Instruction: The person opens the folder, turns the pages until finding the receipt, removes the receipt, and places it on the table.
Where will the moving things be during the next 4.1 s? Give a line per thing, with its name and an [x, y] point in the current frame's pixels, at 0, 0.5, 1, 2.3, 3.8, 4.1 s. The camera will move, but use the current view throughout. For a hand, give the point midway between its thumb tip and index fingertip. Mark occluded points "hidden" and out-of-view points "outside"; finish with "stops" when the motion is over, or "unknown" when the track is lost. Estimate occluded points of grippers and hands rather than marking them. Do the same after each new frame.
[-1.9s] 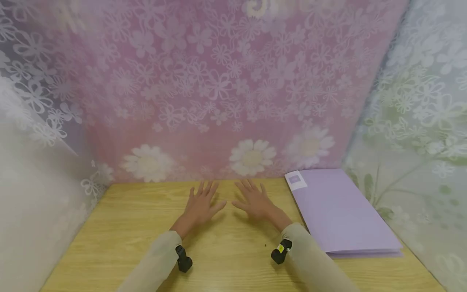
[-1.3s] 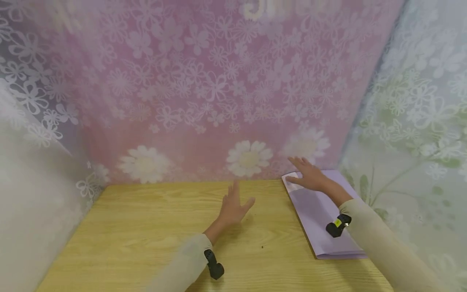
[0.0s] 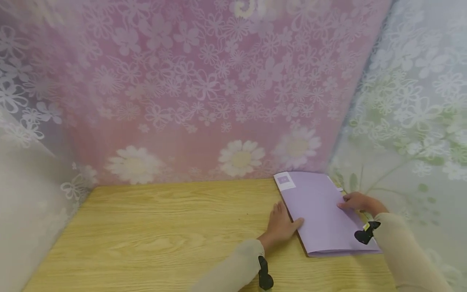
purple folder: [323, 212] [317, 212] [299, 209] [218, 219] stops
left hand: [296, 208] [293, 207] [272, 205] [191, 214] [210, 234] [222, 247]
right hand: [344, 202] [342, 199] [326, 194] [253, 201] [256, 220] [256, 220]

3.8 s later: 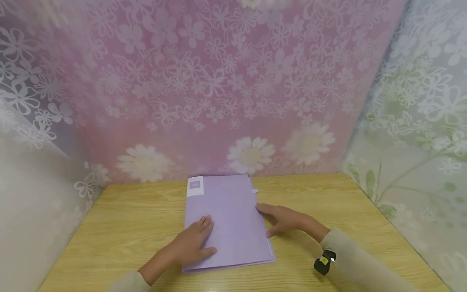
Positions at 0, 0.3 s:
left hand: [219, 234] [231, 247]

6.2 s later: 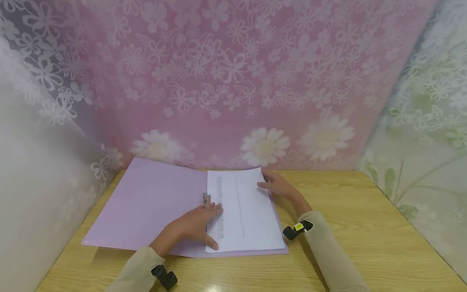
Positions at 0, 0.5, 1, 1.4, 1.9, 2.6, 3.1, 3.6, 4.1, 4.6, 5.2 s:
white printed page: [241, 209] [241, 209] [241, 207] [239, 206] [235, 207] [224, 199] [207, 197] [191, 201] [185, 205] [184, 211] [183, 212]

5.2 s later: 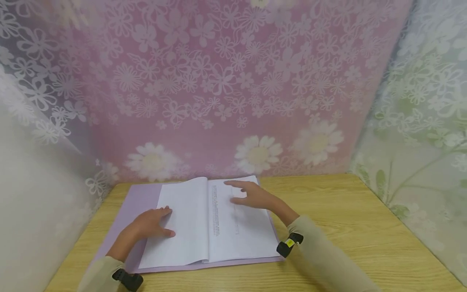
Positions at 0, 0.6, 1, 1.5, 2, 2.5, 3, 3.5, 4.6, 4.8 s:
white printed page: [239, 218] [239, 217] [240, 216] [239, 216] [240, 217] [240, 215] [239, 214] [232, 211] [190, 212] [188, 213]
right hand: [232, 191] [258, 179] [258, 181] [258, 182] [257, 181] [260, 177] [259, 189] [249, 194] [215, 214] [213, 218]

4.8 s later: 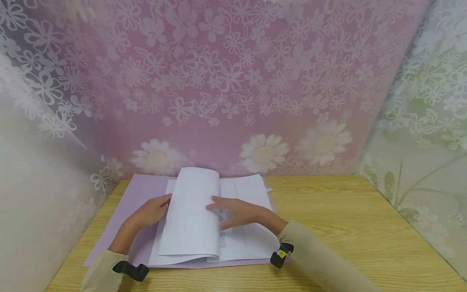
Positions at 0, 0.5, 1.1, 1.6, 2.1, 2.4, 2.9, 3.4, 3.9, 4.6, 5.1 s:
white printed page: [193, 212] [187, 217] [184, 220] stops
left hand: [177, 199] [183, 201] [193, 218] stops
right hand: [218, 218] [211, 221] [207, 222] [206, 221] [223, 198] [247, 179] [262, 178] [263, 180] [263, 176] [266, 182] [260, 196]

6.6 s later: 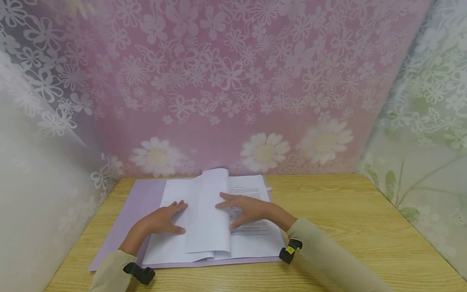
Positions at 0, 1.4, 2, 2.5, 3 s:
white printed page: [209, 212] [185, 219] stops
left hand: [192, 218] [202, 210] [202, 218] [201, 219] unknown
right hand: [227, 218] [210, 222] [211, 218] [235, 187] [261, 181]

